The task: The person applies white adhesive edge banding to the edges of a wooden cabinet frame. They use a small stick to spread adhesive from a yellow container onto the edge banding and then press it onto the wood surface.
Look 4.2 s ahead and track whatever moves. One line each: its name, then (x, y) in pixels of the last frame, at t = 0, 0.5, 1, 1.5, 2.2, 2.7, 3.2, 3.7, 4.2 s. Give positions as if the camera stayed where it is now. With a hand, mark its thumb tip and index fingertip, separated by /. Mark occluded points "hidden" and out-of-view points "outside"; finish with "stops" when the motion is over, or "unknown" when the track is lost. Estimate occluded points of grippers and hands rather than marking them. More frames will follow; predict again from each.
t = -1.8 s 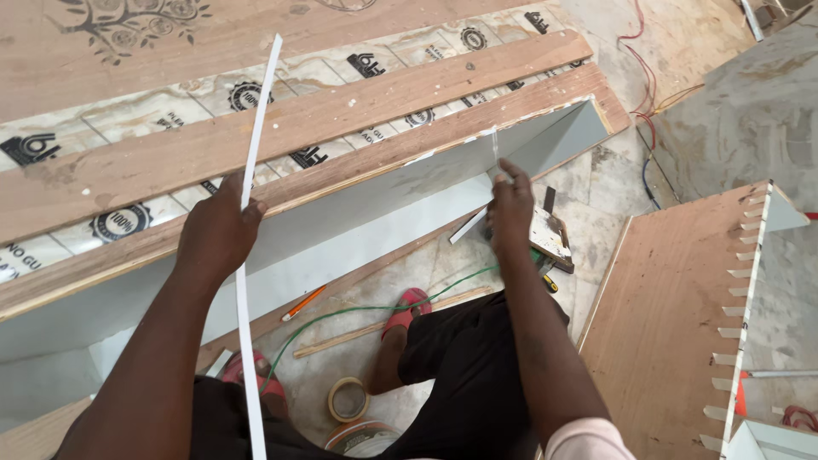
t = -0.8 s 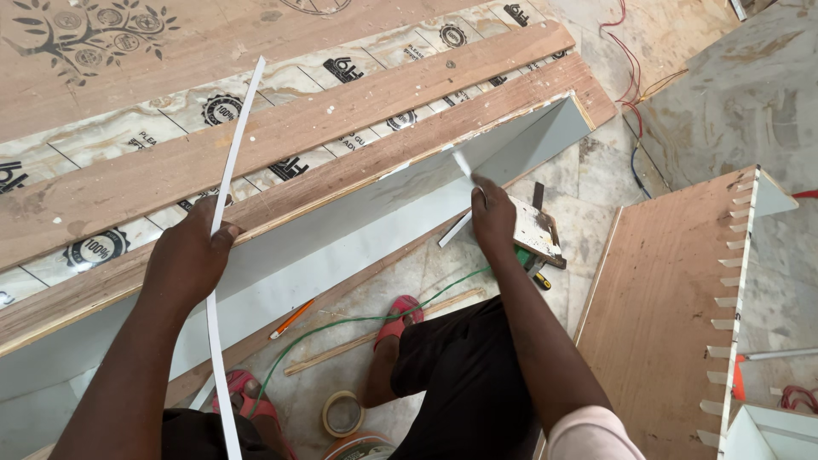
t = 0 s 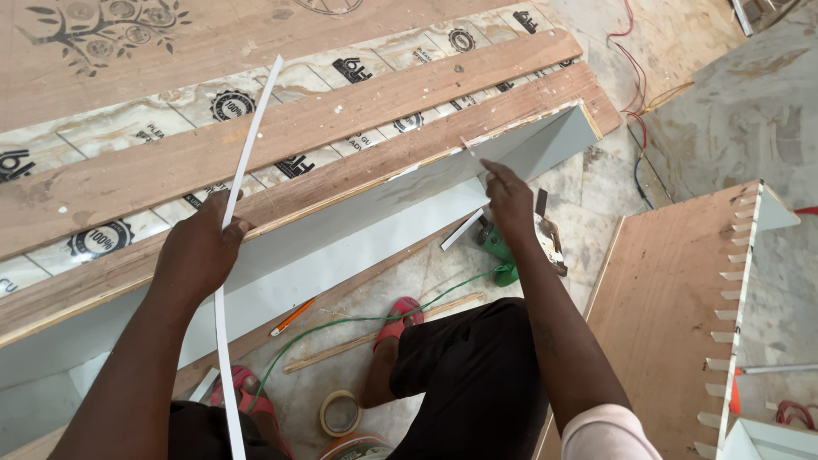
short white glue spreader stick: (474, 155) (465, 149) (470, 154) (435, 172) (436, 150) (430, 175) (390, 167) (400, 168) (360, 185)
left hand: (246, 224)/(232, 203) (250, 222)/(235, 201) (249, 223)/(238, 198) (250, 218)/(235, 197) (252, 218)/(238, 196) (255, 216)/(243, 193) (251, 214)/(237, 188) (225, 208)/(217, 185) (223, 207)/(210, 183)
right hand: (491, 178)/(483, 164) (472, 178)/(469, 159) (479, 177)/(476, 160) (439, 201)/(440, 178) (455, 184)/(447, 162) (443, 210)/(438, 181) (405, 205)/(399, 180) (411, 199)/(406, 178) (362, 226)/(364, 198)

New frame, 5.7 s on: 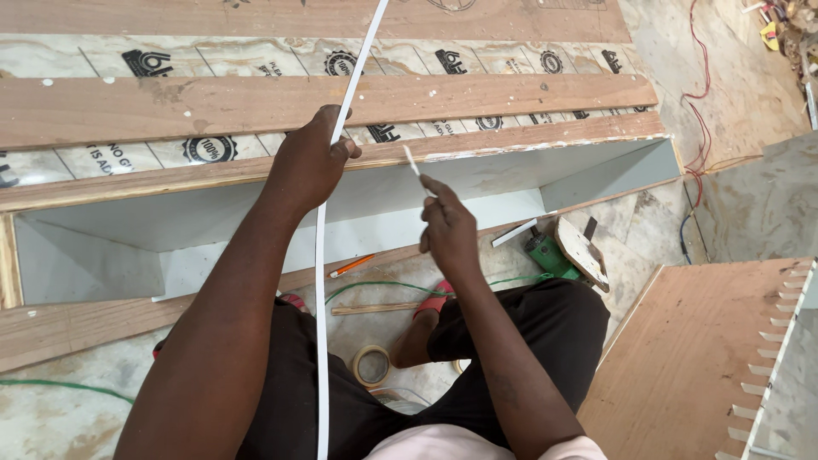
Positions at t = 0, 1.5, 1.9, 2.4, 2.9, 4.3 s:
short white glue spreader stick: (414, 166) (420, 176) (409, 183) (391, 169) (398, 178) (465, 161)
left hand: (347, 141)/(342, 117) (337, 136)/(330, 109) (331, 133)/(326, 104) stops
right hand: (428, 202)/(422, 179) (442, 209)/(430, 184) (411, 227)/(414, 198) (413, 208)/(401, 182) (393, 225)/(398, 194) (467, 202)/(467, 174)

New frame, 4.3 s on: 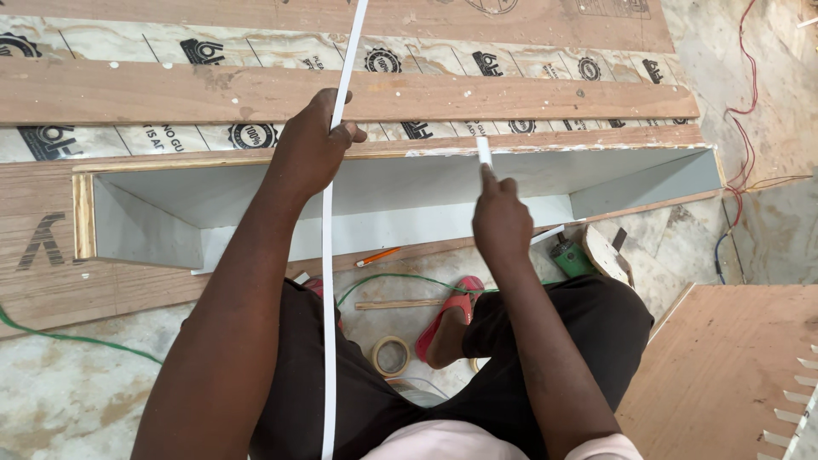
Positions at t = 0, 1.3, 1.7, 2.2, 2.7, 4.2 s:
long white edge banding strip: (327, 215) (314, 210) (317, 201) (327, 197) stops
short white glue spreader stick: (484, 155) (405, 176) (525, 158) (521, 168) (509, 171) (536, 150)
left hand: (348, 123)/(343, 95) (335, 114)/(332, 85) (340, 115)/(341, 87) (358, 117)/(357, 92) (358, 117)/(355, 92) (365, 123)/(360, 100)
right hand: (486, 196)/(487, 168) (402, 220)/(409, 200) (517, 198)/(525, 171) (529, 198)/(526, 175) (509, 195)/(505, 185) (537, 187)/(539, 168)

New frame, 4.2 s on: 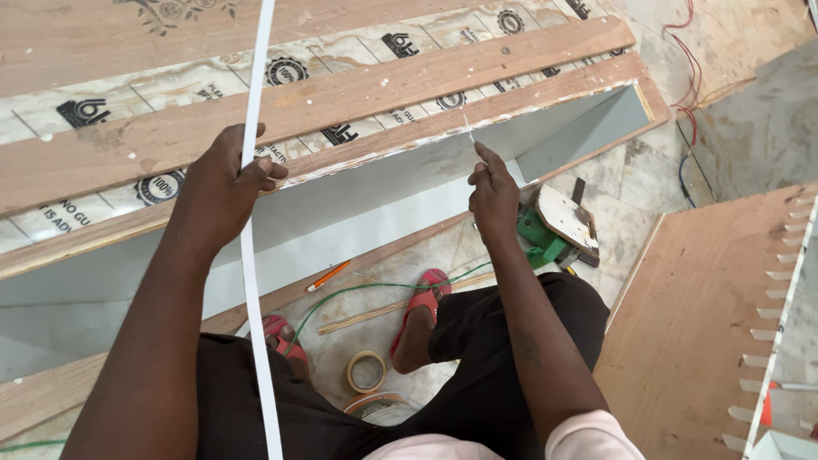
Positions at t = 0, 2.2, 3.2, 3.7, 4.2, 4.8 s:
long white edge banding strip: (247, 243) hidden (24, 456) (22, 436) (37, 415) (42, 402)
short white glue spreader stick: (470, 133) (554, 312) (183, 204) (228, 192) (289, 178) (362, 167)
right hand: (480, 171)/(478, 151) (572, 316)/(568, 322) (229, 240)/(208, 211) (273, 227)/(244, 198) (329, 215)/(308, 188) (397, 195)/(380, 176)

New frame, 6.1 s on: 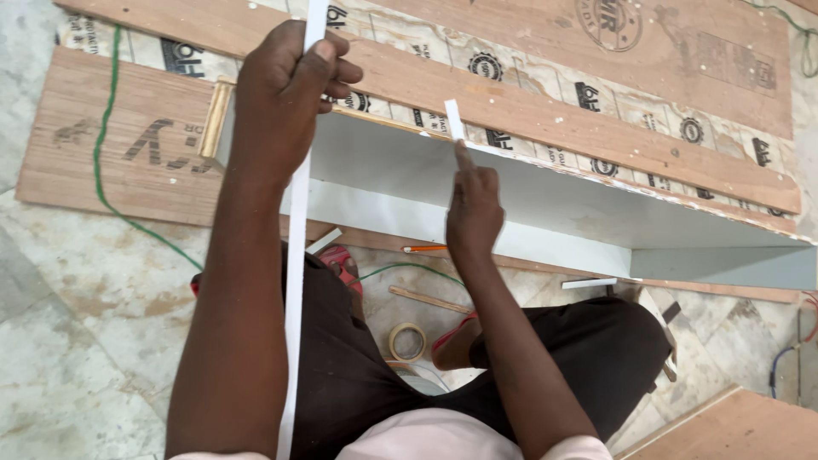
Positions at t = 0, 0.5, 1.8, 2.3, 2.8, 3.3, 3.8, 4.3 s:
short white glue spreader stick: (455, 124) (466, 156) (459, 146) (466, 129) (427, 150) (429, 139) (441, 121) (443, 134)
right hand: (463, 183)/(461, 147) (472, 212)/(471, 176) (462, 207)/(461, 168) (465, 188)/(471, 149) (428, 213)/(432, 170) (437, 198)/(435, 155) (444, 182)/(446, 141) (451, 188)/(450, 150)

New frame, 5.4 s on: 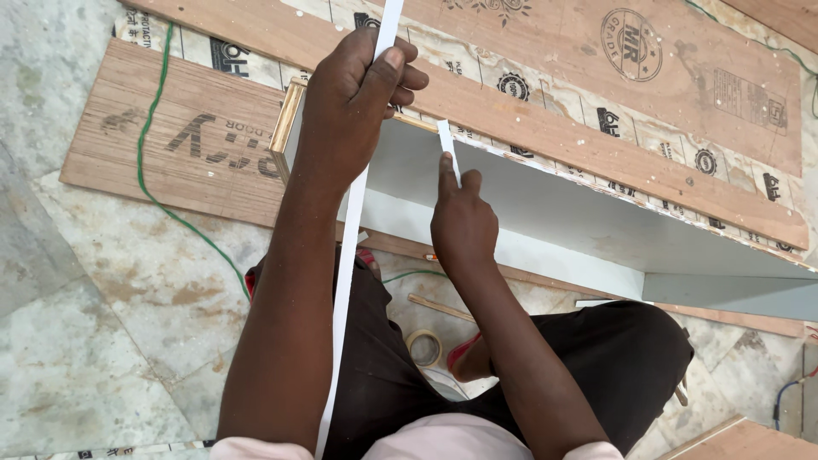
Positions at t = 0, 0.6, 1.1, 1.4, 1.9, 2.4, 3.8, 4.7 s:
long white edge banding strip: (353, 217) (354, 219) (353, 219) (351, 218) (356, 221) (356, 223) (372, 215) (372, 213)
short white glue spreader stick: (447, 142) (430, 120) (443, 148) (444, 142) (415, 120) (431, 148) (517, 168) (523, 172)
left hand: (390, 53)/(409, 54) (393, 52)/(412, 54) (389, 53)/(408, 53) (387, 51)/(406, 53) (392, 54)/(411, 52) (393, 53)/(411, 53) (421, 57)/(435, 60) (423, 58)/(434, 58)
right hand: (453, 199)/(453, 157) (430, 184)/(435, 140) (445, 205)/(447, 164) (447, 195)/(449, 156) (415, 178)/(416, 134) (432, 205)/(432, 162) (503, 217)/(515, 183) (518, 225)/(525, 190)

